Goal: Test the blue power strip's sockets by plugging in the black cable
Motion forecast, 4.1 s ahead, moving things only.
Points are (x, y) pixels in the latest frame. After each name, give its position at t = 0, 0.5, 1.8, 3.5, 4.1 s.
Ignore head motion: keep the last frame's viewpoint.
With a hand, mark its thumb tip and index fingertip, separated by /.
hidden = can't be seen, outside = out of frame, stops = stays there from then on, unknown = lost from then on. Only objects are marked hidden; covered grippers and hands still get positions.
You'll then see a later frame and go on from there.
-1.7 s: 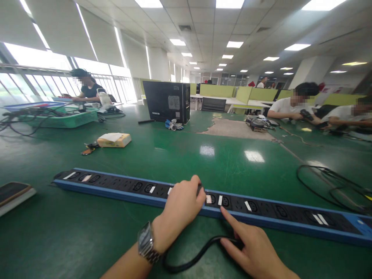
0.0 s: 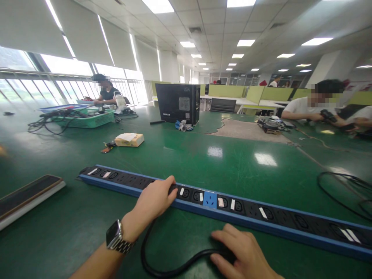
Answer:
black power cable with plug: (146, 265) (139, 230) (94, 239) (160, 264) (190, 262)
left hand: (175, 189)/(174, 188) (143, 160)/(140, 155) (125, 174)/(124, 174) (176, 188)/(175, 189) (212, 194)/(212, 195)
right hand: (215, 257)/(213, 238) (209, 253)/(202, 245) (153, 235)/(155, 207) (239, 273)/(238, 272) outside

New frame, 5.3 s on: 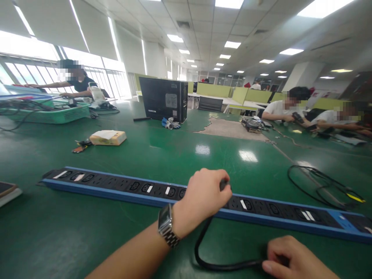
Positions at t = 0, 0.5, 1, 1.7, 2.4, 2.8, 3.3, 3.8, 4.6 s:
black power cable with plug: (198, 256) (236, 256) (263, 250) (258, 247) (252, 249) (303, 235) (330, 253) hidden hidden
left hand: (227, 182)/(227, 180) (248, 208)/(242, 203) (229, 199)/(225, 182) (227, 215)/(220, 192) stops
right hand: (263, 264)/(276, 271) (245, 218)/(243, 196) (244, 201)/(240, 199) (238, 194)/(240, 199) (235, 200)/(238, 202) (272, 187)/(274, 185) (289, 207)/(290, 207) unknown

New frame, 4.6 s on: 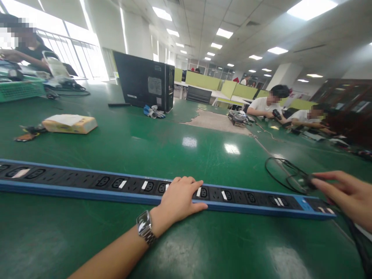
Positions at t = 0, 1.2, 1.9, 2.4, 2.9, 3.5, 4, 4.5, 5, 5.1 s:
black power cable with plug: hidden hidden (350, 250) (345, 246) (339, 242) (357, 224) (296, 239) (299, 233) (240, 235) (240, 234)

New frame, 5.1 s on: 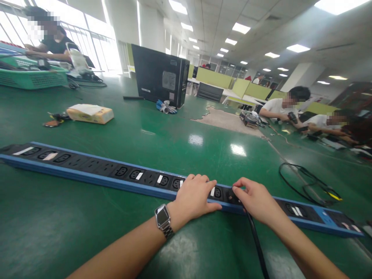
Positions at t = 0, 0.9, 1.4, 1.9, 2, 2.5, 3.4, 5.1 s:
black power cable with plug: (256, 239) (276, 224) (206, 231) (175, 237) (181, 244) (185, 242) (149, 240) (82, 239)
left hand: (222, 210)/(218, 183) (225, 201)/(219, 184) (188, 170)/(182, 181) (176, 170)/(173, 172) (186, 181)/(184, 183) (195, 181)/(192, 183) (163, 155)/(157, 158) (75, 154)/(80, 153)
right hand: (235, 186)/(233, 191) (249, 172)/(250, 170) (198, 171)/(186, 174) (244, 226)/(244, 237) (243, 218)/(241, 213) (236, 213)/(235, 197) (227, 226)/(221, 208) (159, 260)/(164, 257)

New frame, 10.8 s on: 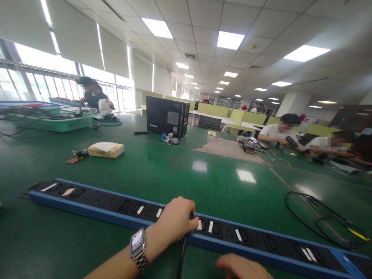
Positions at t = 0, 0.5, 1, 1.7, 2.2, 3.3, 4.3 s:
black power cable with plug: (182, 256) (183, 254) (207, 254) outside (251, 274) (262, 277) outside
left hand: (194, 218)/(192, 218) (181, 235)/(191, 215) (181, 241)/(189, 212) (182, 238)/(188, 211) (183, 239)/(189, 212) (183, 238)/(189, 211) (181, 236)/(188, 210)

